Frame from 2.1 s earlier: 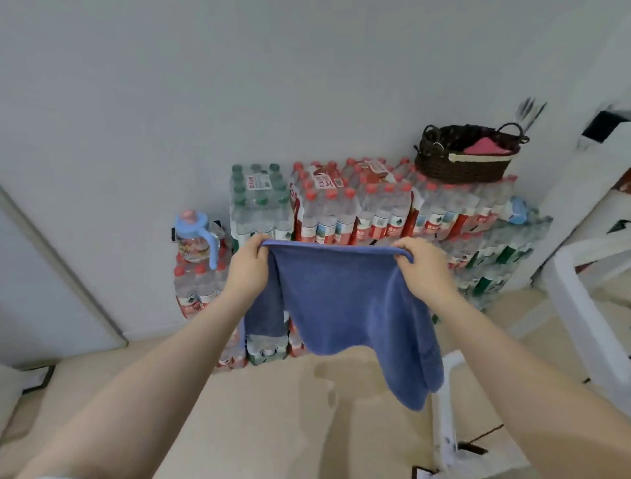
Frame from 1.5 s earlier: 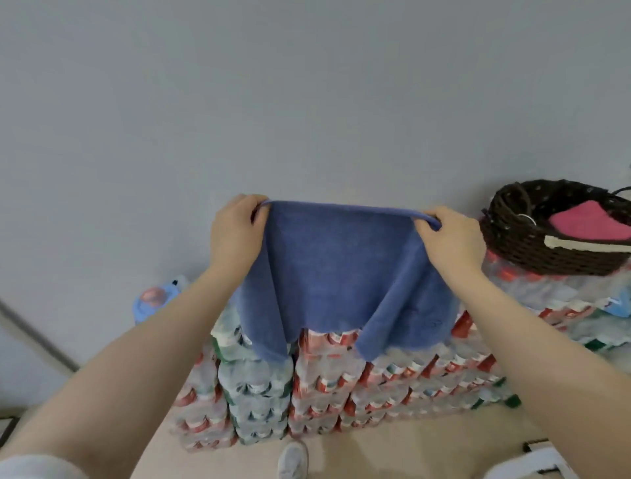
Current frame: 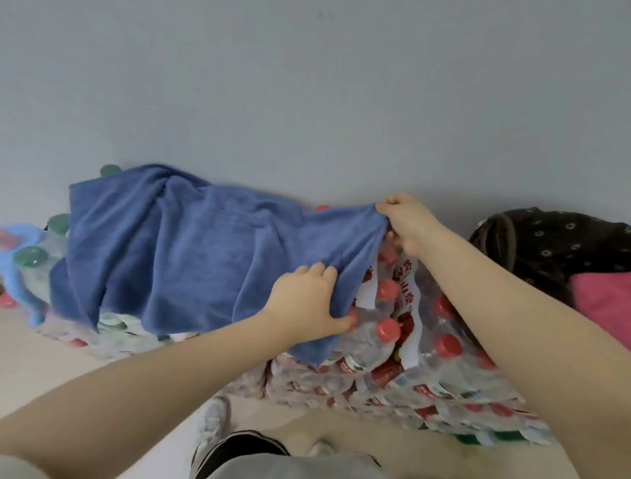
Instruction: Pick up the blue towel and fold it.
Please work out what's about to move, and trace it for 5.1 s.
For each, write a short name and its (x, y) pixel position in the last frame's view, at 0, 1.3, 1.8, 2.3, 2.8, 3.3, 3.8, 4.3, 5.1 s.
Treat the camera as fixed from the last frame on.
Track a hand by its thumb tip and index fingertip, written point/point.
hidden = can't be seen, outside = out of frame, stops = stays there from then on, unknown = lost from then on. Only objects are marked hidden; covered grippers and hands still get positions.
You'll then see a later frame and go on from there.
blue towel: (217, 255) (203, 281) (162, 271) (176, 266) (202, 262) (247, 261) (286, 291) (274, 290) (266, 299)
left hand: (351, 307)/(328, 284) (48, 273)/(38, 284) (51, 251)/(13, 258) (13, 240)/(37, 257) (42, 240)/(41, 230) (273, 292)/(253, 300) (350, 351)/(358, 349) (334, 333)/(347, 329) (333, 351)/(351, 364)
right hand: (378, 207)/(382, 209) (99, 199)/(93, 200) (94, 146)/(98, 142) (90, 196)/(97, 173) (118, 200)/(129, 168) (355, 317)/(378, 294) (402, 363)/(404, 359) (362, 355)/(345, 347) (336, 337)/(340, 353)

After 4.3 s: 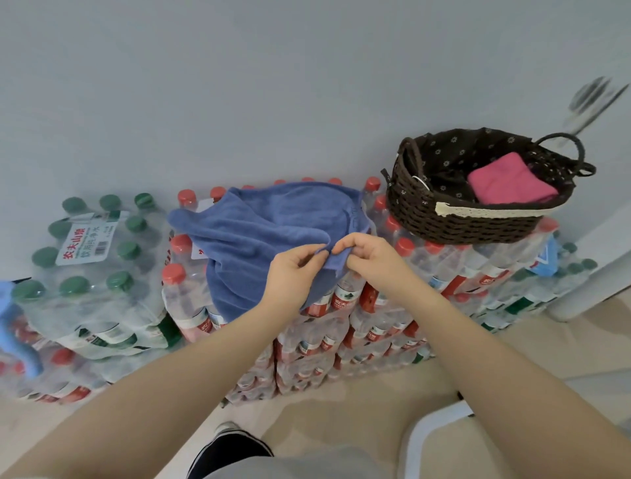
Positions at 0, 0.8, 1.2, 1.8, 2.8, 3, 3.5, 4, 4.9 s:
blue towel: (266, 235) (263, 240) (268, 234) (192, 370) outside outside (227, 365) (258, 246) (252, 237)
left hand: (322, 249)/(330, 246) (325, 258)/(341, 262) (311, 231)/(323, 238) (119, 310)/(108, 329) outside outside (94, 317)/(105, 304) (159, 186)/(166, 180) (166, 235)/(169, 233)
right hand: (346, 259)/(332, 256) (324, 251)/(331, 261) (319, 261)/(327, 222) (214, 337)/(176, 317) (318, 417)/(316, 422) (336, 405)/(323, 388) (341, 277)/(335, 268) (325, 169)/(321, 171) (334, 215)/(334, 209)

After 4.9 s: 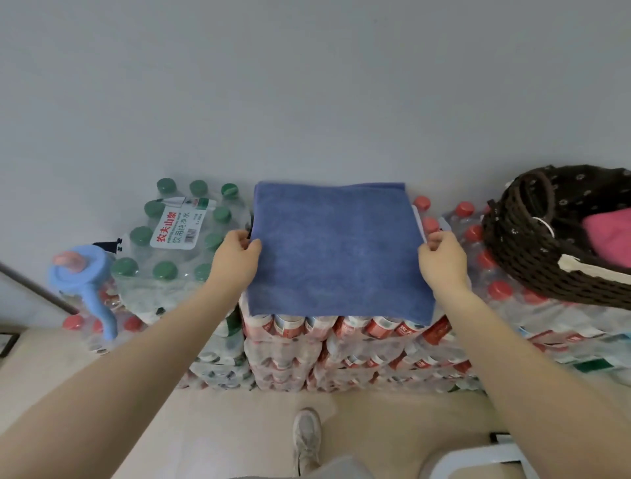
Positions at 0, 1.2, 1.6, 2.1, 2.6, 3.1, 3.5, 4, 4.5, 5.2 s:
blue towel: (337, 252) (336, 289) (339, 262) (339, 239) (338, 236) (335, 233) (343, 234) (331, 232) (319, 236) (294, 226)
left hand: (256, 237)/(257, 233) (243, 315)/(250, 323) (250, 263)/(254, 265) (268, 194)/(272, 206) (263, 185)/(262, 197) (323, 212)/(322, 202) (345, 228)/(326, 198) (399, 252)/(390, 206) (333, 221)/(334, 198) (272, 213)/(267, 221)
right hand: (428, 244)/(427, 236) (458, 346)/(445, 324) (442, 263)/(432, 265) (415, 210)/(412, 216) (422, 200)/(419, 205) (341, 209)/(346, 185) (391, 220)/(403, 200) (402, 232)/(409, 234) (338, 198)/(341, 195) (311, 208)/(324, 188)

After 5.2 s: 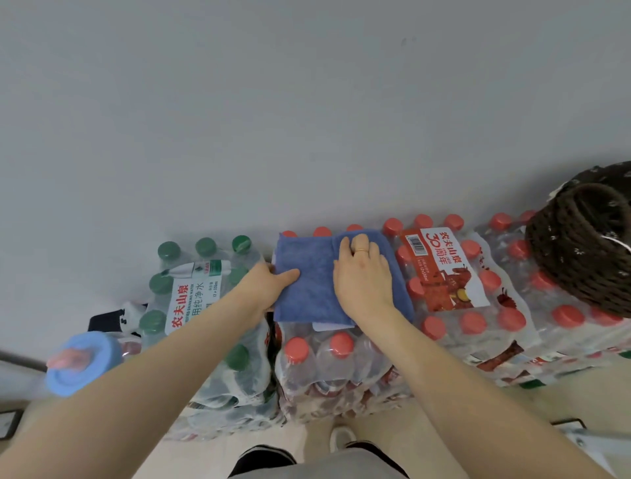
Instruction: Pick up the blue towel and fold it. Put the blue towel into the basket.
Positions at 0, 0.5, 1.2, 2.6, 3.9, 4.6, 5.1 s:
blue towel: (325, 279) (296, 258) (329, 258) (393, 255) outside outside outside
left hand: (298, 269)/(294, 279) (279, 237)/(273, 229) (343, 272)/(342, 239) (363, 255)/(361, 233) outside outside (583, 156)/(581, 135)
right hand: (341, 256)/(350, 229) (306, 285)/(301, 266) (346, 274)/(355, 233) (428, 249)/(428, 247) outside outside outside/(605, 161)

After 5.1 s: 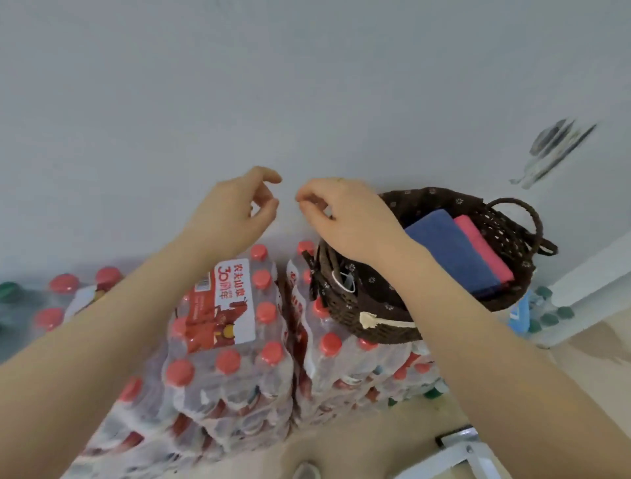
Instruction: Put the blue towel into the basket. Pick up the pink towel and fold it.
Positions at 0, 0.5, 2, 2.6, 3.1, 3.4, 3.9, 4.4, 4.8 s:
left hand: (275, 194)/(281, 173) outside unknown
right hand: (300, 197)/(293, 198) outside unknown

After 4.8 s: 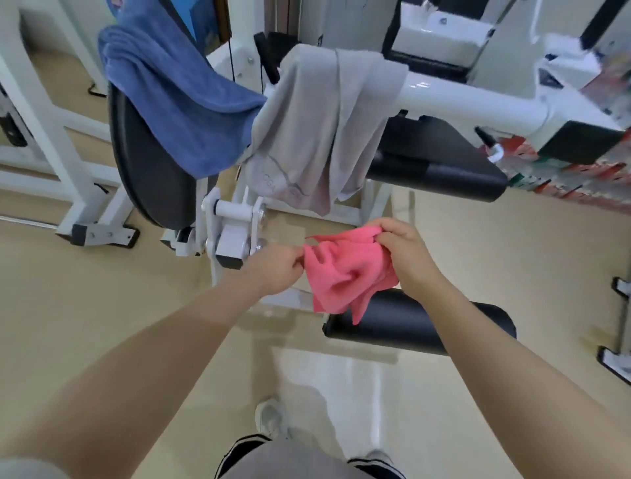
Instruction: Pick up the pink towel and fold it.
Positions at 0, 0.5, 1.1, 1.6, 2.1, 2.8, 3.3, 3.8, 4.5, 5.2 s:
pink towel: (347, 270) (602, 382) outside outside outside outside outside outside outside outside
left hand: (297, 259)/(296, 270) outside outside outside outside outside outside outside outside outside
right hand: (378, 239)/(360, 238) outside outside outside outside outside outside outside outside outside

